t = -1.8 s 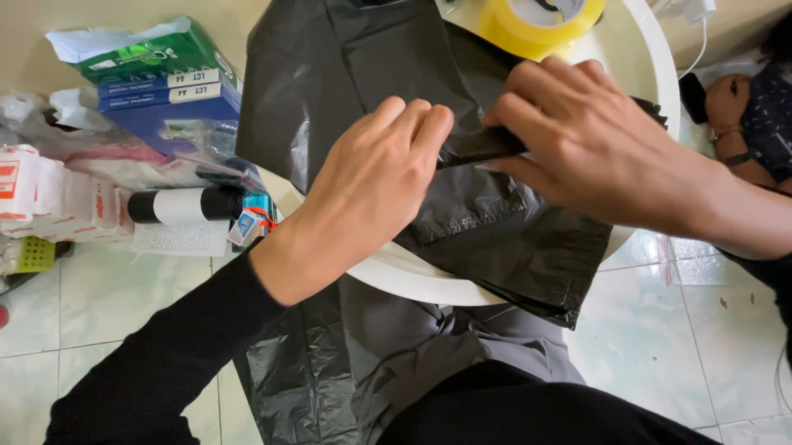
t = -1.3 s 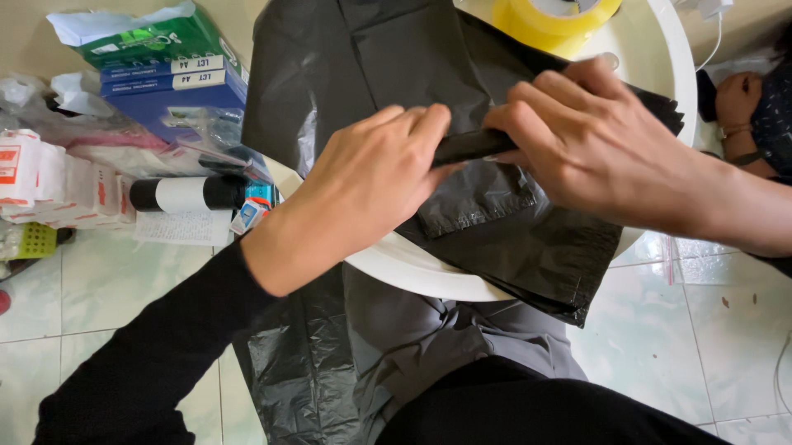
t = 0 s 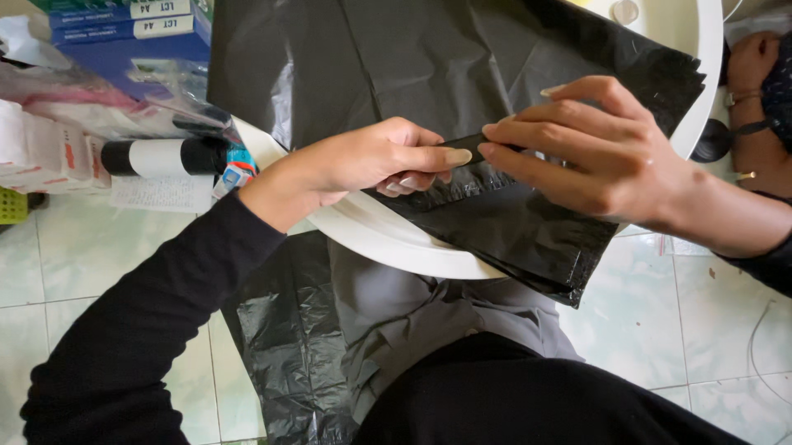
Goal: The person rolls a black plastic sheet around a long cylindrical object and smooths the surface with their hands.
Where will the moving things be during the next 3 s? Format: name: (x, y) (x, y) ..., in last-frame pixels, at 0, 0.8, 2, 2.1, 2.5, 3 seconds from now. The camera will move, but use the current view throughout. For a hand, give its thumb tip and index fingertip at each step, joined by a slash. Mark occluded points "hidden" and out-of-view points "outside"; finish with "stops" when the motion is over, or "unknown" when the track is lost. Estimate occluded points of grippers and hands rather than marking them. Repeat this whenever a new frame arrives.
black plastic sheet rolled around a cylinder: (470, 150) (460, 165) (453, 178) (453, 178) (458, 171) (460, 167)
left hand: (468, 157)/(436, 180) (426, 184)/(415, 172) (409, 190)/(414, 219) (441, 216)/(422, 211) (422, 174)/(434, 192) (430, 168)/(441, 186)
right hand: (513, 148)/(489, 147) (483, 176)/(467, 150) (474, 183)/(462, 163) (473, 181)/(463, 162) (472, 175)/(464, 158) (472, 173)/(461, 158)

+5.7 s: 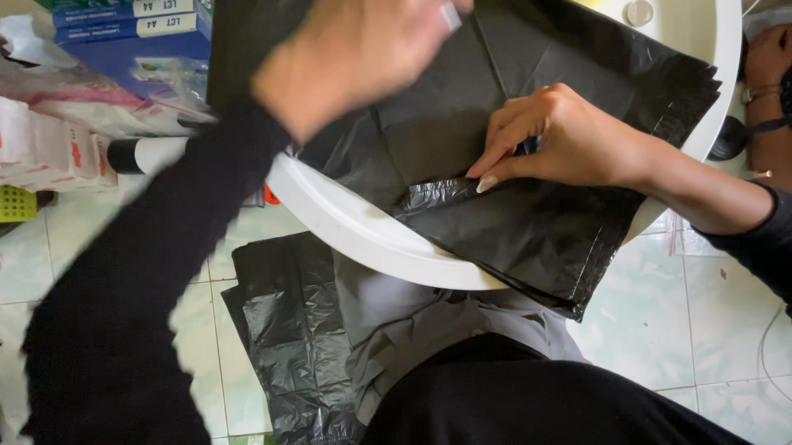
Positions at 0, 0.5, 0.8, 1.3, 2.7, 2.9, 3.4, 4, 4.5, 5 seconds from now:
black plastic sheet rolled around a cylinder: (470, 187) (467, 174) (466, 178) (459, 175) (467, 156) (466, 154) (459, 153) (461, 134) (447, 103) (452, 91)
left hand: (467, 42)/(446, 58) (444, 189)/(449, 179) (437, 196)/(446, 180) (445, 192)/(429, 176) (434, 167)/(443, 148) (439, 167)/(435, 162) (440, 172)/(424, 150) (437, 157)/(420, 145) (404, 165)/(421, 99) (401, 146)/(426, 86)
right hand: (482, 189)/(470, 176) (484, 178)/(479, 159) (491, 187)/(485, 168) (487, 179)/(484, 159) (497, 159)/(488, 144) (494, 158)/(483, 139) (498, 146)/(483, 125) (480, 185)/(458, 133) (441, 174)/(439, 68) (538, 82)/(551, 61)

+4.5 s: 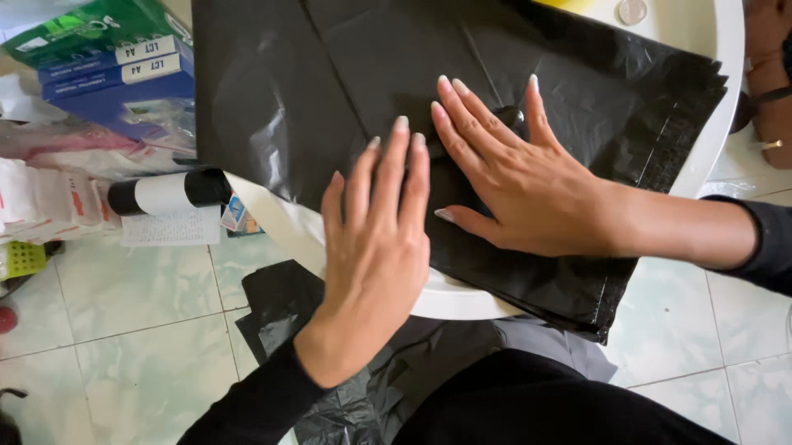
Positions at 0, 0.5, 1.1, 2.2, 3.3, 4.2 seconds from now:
black plastic sheet rolled around a cylinder: (443, 141) (447, 126) (447, 127) (430, 130) (438, 139) (430, 124)
left hand: (405, 208)/(416, 143) (400, 186)/(420, 126) (380, 174)/(423, 125) (383, 168)/(408, 119) (368, 110)/(365, 55) (369, 140)/(359, 49)
right hand: (445, 211)/(431, 107) (535, 105)/(547, 83) (504, 118)/(533, 111) (464, 137)/(457, 115) (465, 137)/(458, 122) (427, 198)/(438, 72)

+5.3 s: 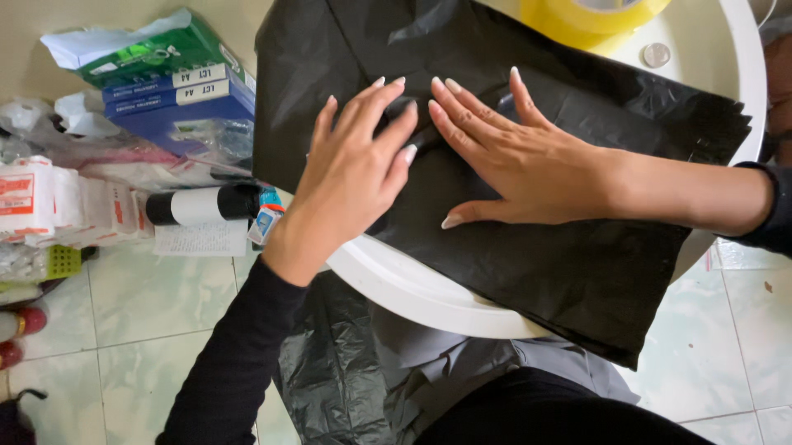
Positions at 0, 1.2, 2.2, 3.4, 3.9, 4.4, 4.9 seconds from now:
black plastic sheet rolled around a cylinder: (458, 121) (456, 113) (477, 184) (484, 204) (485, 201) (497, 153) (523, 143)
left hand: (402, 148)/(412, 106) (424, 141)/(416, 122) (451, 200)/(440, 188) (457, 224)/(439, 211) (464, 222)/(447, 204) (498, 170)/(486, 186) (523, 141)/(539, 128)
right hand: (447, 225)/(428, 106) (496, 120)/(478, 77) (604, 174)/(596, 152) (580, 213)/(575, 191) (583, 198)/(571, 177) (506, 252)/(557, 107) (482, 238)/(513, 92)

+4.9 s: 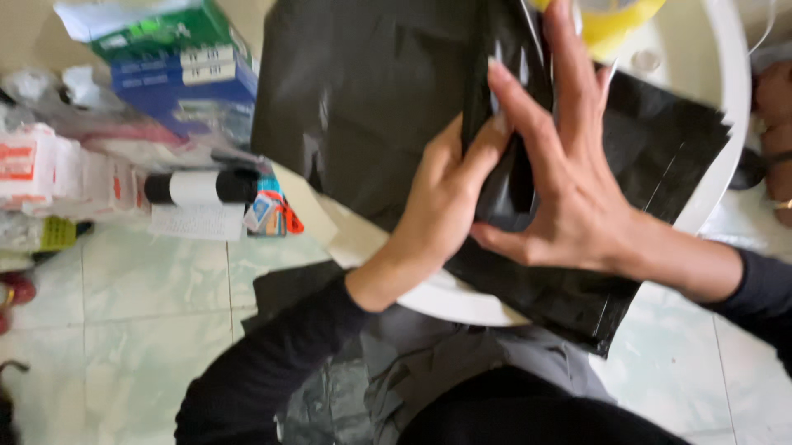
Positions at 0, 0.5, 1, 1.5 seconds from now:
black plastic sheet rolled around a cylinder: (505, 124) (545, 137) (547, 157) (533, 164)
left hand: (505, 121)/(522, 112) (551, 164)/(569, 136) (556, 184)/(555, 198) (530, 201)/(500, 213)
right hand: (463, 215)/(497, 72) (481, 226)/(556, 96) (509, 256)/(547, 140) (628, 204)/(657, 53)

